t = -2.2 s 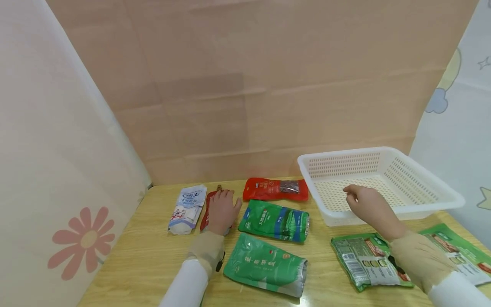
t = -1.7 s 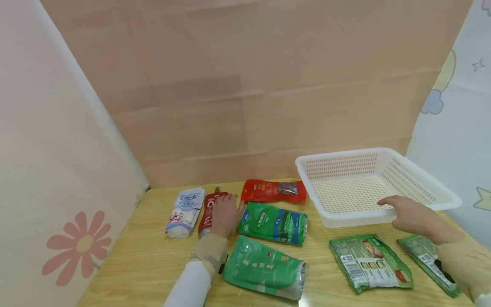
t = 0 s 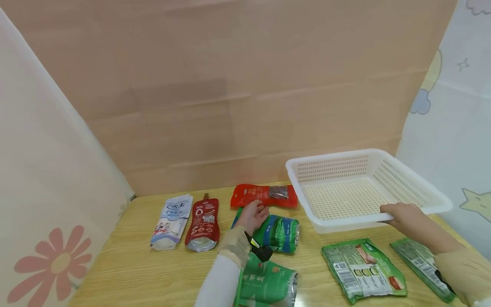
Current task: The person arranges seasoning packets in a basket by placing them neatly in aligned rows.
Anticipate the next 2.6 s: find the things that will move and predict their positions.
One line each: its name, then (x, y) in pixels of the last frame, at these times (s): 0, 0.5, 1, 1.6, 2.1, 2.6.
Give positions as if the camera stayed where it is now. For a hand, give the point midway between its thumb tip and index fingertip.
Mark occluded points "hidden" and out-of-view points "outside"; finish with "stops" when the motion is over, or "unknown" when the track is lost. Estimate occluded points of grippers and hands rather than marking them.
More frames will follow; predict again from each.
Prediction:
red dried chili pouch: (264, 196) (263, 196) (264, 197) (252, 196) (246, 189) (262, 204)
left hand: (264, 203) (258, 198) (257, 199) (246, 193) (239, 185) (251, 194)
right hand: (391, 226) (390, 226) (391, 226) (390, 226) (391, 226) (394, 217)

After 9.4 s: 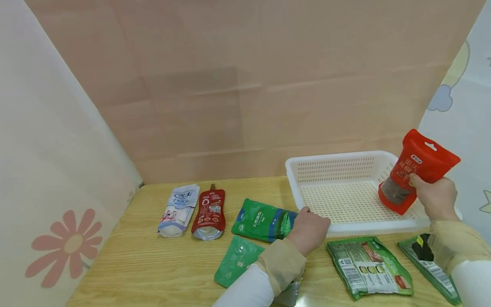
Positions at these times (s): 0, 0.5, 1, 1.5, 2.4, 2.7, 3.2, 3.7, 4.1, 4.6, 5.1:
red dried chili pouch: (415, 172) (409, 175) stops
right hand: (428, 174) (424, 175) (418, 176) (418, 177) (419, 179) (422, 178) (420, 176) (442, 182) (423, 195) (379, 238) (379, 235)

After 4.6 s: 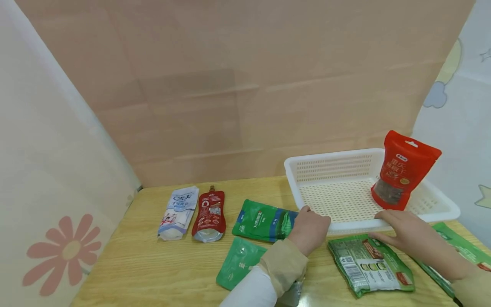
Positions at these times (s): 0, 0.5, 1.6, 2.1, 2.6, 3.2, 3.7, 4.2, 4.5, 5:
left hand: (329, 234) (328, 235) (326, 202) (273, 225) (268, 238) (270, 229) (268, 225) (271, 222) (263, 220) (268, 215)

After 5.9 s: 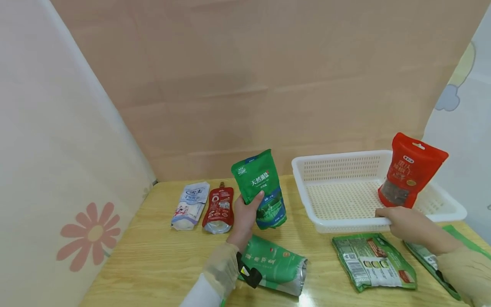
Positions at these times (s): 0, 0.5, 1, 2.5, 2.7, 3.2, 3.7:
green and blue salt pouch: (260, 189) (263, 185) (283, 191) (319, 206) (331, 196) (336, 195) (349, 199)
left hand: (264, 191) (261, 182) (278, 184) (296, 206) (303, 212) (306, 215) (314, 215)
right hand: (388, 228) (390, 217) (357, 212) (335, 212) (347, 207) (353, 205) (352, 206)

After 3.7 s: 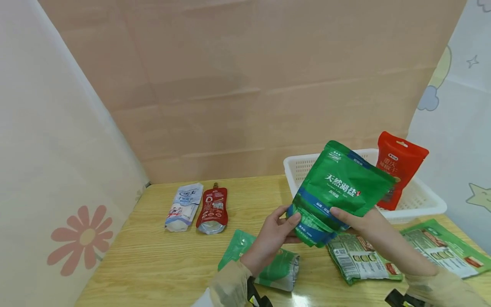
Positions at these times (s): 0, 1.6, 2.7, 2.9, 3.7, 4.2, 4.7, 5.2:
green and blue salt pouch: (338, 195) (392, 193) (421, 188) (423, 187) (406, 153) (379, 156) (363, 159) (355, 163)
white plastic basket: (360, 186) (360, 186) (359, 187) (358, 187) (355, 189) (347, 189) (342, 189) (337, 189)
left hand: (305, 212) (322, 219) (337, 229) (332, 227) (328, 227) (318, 231) (311, 232) (306, 233)
right hand: (341, 203) (392, 201) (423, 194) (425, 193) (402, 166) (390, 176) (373, 178) (365, 180)

